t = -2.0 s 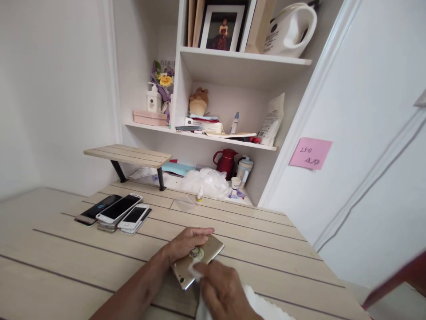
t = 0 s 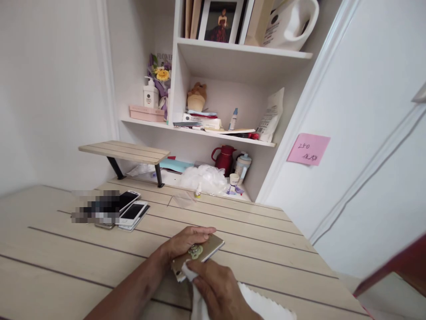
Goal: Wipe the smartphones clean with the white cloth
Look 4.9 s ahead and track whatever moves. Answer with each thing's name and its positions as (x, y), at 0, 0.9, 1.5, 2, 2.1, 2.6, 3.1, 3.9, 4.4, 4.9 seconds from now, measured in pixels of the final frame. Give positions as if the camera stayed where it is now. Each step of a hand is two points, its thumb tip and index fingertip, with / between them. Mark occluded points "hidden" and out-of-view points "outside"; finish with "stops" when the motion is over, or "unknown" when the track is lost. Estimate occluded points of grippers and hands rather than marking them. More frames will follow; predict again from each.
gold smartphone with ring holder: (198, 255) (209, 241) (212, 234) (205, 231) (204, 231) (200, 238) (207, 239) (206, 239) (208, 242) (202, 239)
white cloth: (236, 302) (220, 288) (226, 281) (225, 282) (230, 282) (252, 300) (254, 303) (258, 306) stops
left hand: (210, 240)/(216, 233) (202, 222)/(209, 228) (215, 243)/(206, 221) unknown
right hand: (202, 280)/(191, 266) (219, 249)/(214, 238) (226, 242)/(220, 229) (228, 239)/(219, 235) (234, 238)/(226, 235) (209, 254)/(201, 246) (211, 254)/(202, 238) (206, 260)/(196, 246) (211, 256)/(203, 239) (217, 255)/(209, 243)

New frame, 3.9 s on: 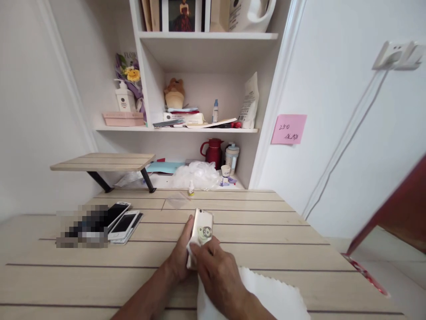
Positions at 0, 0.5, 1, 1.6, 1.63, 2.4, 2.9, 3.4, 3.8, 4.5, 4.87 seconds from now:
left hand: (196, 218)/(214, 234) (200, 222)/(217, 236) (195, 217)/(213, 224) (197, 220)/(217, 238) (198, 221)/(219, 240) (194, 218)/(211, 232) (192, 217)/(213, 236) (199, 218)/(216, 233) stops
right hand: (203, 258)/(192, 247) (207, 252)/(197, 238) (213, 250)/(205, 240) (204, 256)/(194, 245) (205, 254)/(196, 241) (200, 271)/(187, 257) (206, 261)/(194, 251) (219, 244)/(211, 232) (219, 243)/(212, 236) (211, 251)/(204, 253) (221, 241)/(212, 238)

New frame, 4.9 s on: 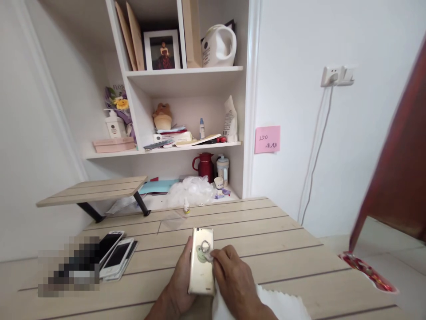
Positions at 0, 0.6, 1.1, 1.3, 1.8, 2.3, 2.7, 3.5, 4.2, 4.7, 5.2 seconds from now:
gold smartphone with ring holder: (202, 260) (204, 256) (194, 256) (198, 259) (195, 257) (193, 255) (202, 262) (209, 274) (209, 281) (212, 276) (212, 280)
white cloth: (265, 303) (261, 304) (261, 306) (260, 304) (255, 302) (255, 297) (262, 299) (256, 305) (252, 309) stops
left hand: (199, 241)/(214, 251) (198, 243)/(216, 255) (190, 240)/(208, 251) (195, 242)/(207, 251) (191, 240)/(204, 252) (188, 239)/(202, 248) (199, 242)/(213, 251) (214, 258)/(217, 269) (217, 271)/(217, 266) (220, 277)/(220, 269) (218, 250)/(224, 248)
right hand: (219, 260)/(211, 259) (206, 272)/(198, 269) (209, 273)/(203, 274) (210, 272)/(203, 272) (197, 291)/(195, 297) (208, 276)/(201, 277) (217, 258)/(209, 256) (228, 246)/(223, 244) (217, 262)/(208, 261) (224, 254)/(216, 251) (224, 249)/(215, 240)

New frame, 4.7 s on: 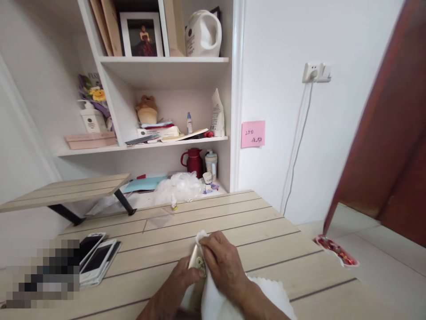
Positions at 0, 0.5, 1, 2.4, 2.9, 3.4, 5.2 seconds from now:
gold smartphone with ring holder: (195, 272) (195, 276) (196, 275) hidden (189, 273) (187, 278) hidden
white cloth: (233, 300) (229, 300) (230, 299) (216, 289) (221, 296) (217, 301) (240, 304)
left hand: (203, 272)/(204, 264) (201, 245)/(208, 243) (203, 247)/(215, 249) unknown
right hand: (208, 248)/(200, 246) (207, 245)/(198, 236) (212, 242)/(204, 234) (212, 239)/(205, 242) (212, 242)/(205, 233) (205, 260)/(195, 242) (212, 240)/(205, 237)

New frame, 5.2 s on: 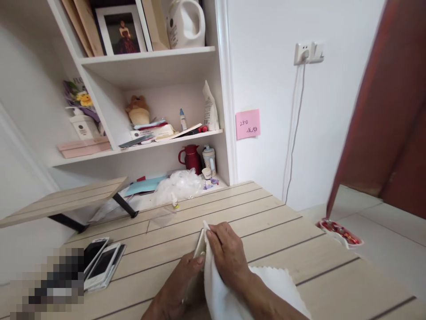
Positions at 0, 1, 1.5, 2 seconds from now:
white cloth: (243, 294) (244, 293) (255, 287) (244, 293)
right hand: (212, 235)/(204, 232) (217, 235)/(210, 236) (202, 257)/(192, 255) (216, 241)/(209, 236)

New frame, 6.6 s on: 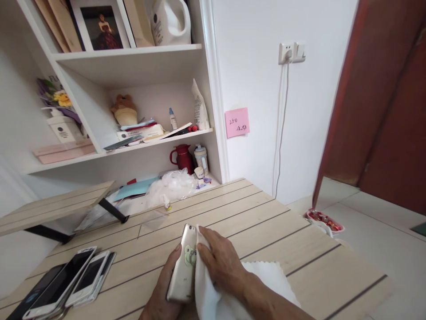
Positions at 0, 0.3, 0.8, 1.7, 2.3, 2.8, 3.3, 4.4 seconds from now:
gold smartphone with ring holder: (184, 264) (185, 263) (183, 268) (184, 267) (184, 270) (187, 272) (184, 272) (191, 258)
white cloth: (232, 292) (233, 292) (234, 294) (234, 293) (246, 288) (235, 293) (250, 290) (249, 289)
left hand: (185, 249)/(197, 250) (185, 248)/(196, 255) (179, 245)/(196, 264) (182, 246)/(197, 270) (188, 252)/(199, 274) (189, 251)/(201, 273) (188, 251)/(196, 276) (191, 254)/(193, 277)
right hand: (203, 244)/(199, 230) (206, 240)/(198, 227) (198, 249)/(189, 244) (207, 239)/(200, 240) (197, 258)/(185, 244) (205, 243)/(196, 231) (196, 258)/(187, 246) (188, 276)/(176, 263)

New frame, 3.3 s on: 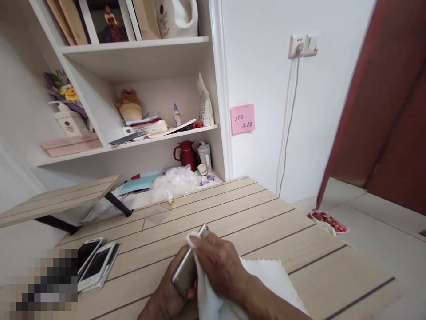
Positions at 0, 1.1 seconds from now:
gold smartphone with ring holder: (188, 265) (194, 252)
right hand: (200, 252)/(191, 240) (192, 269)/(181, 256)

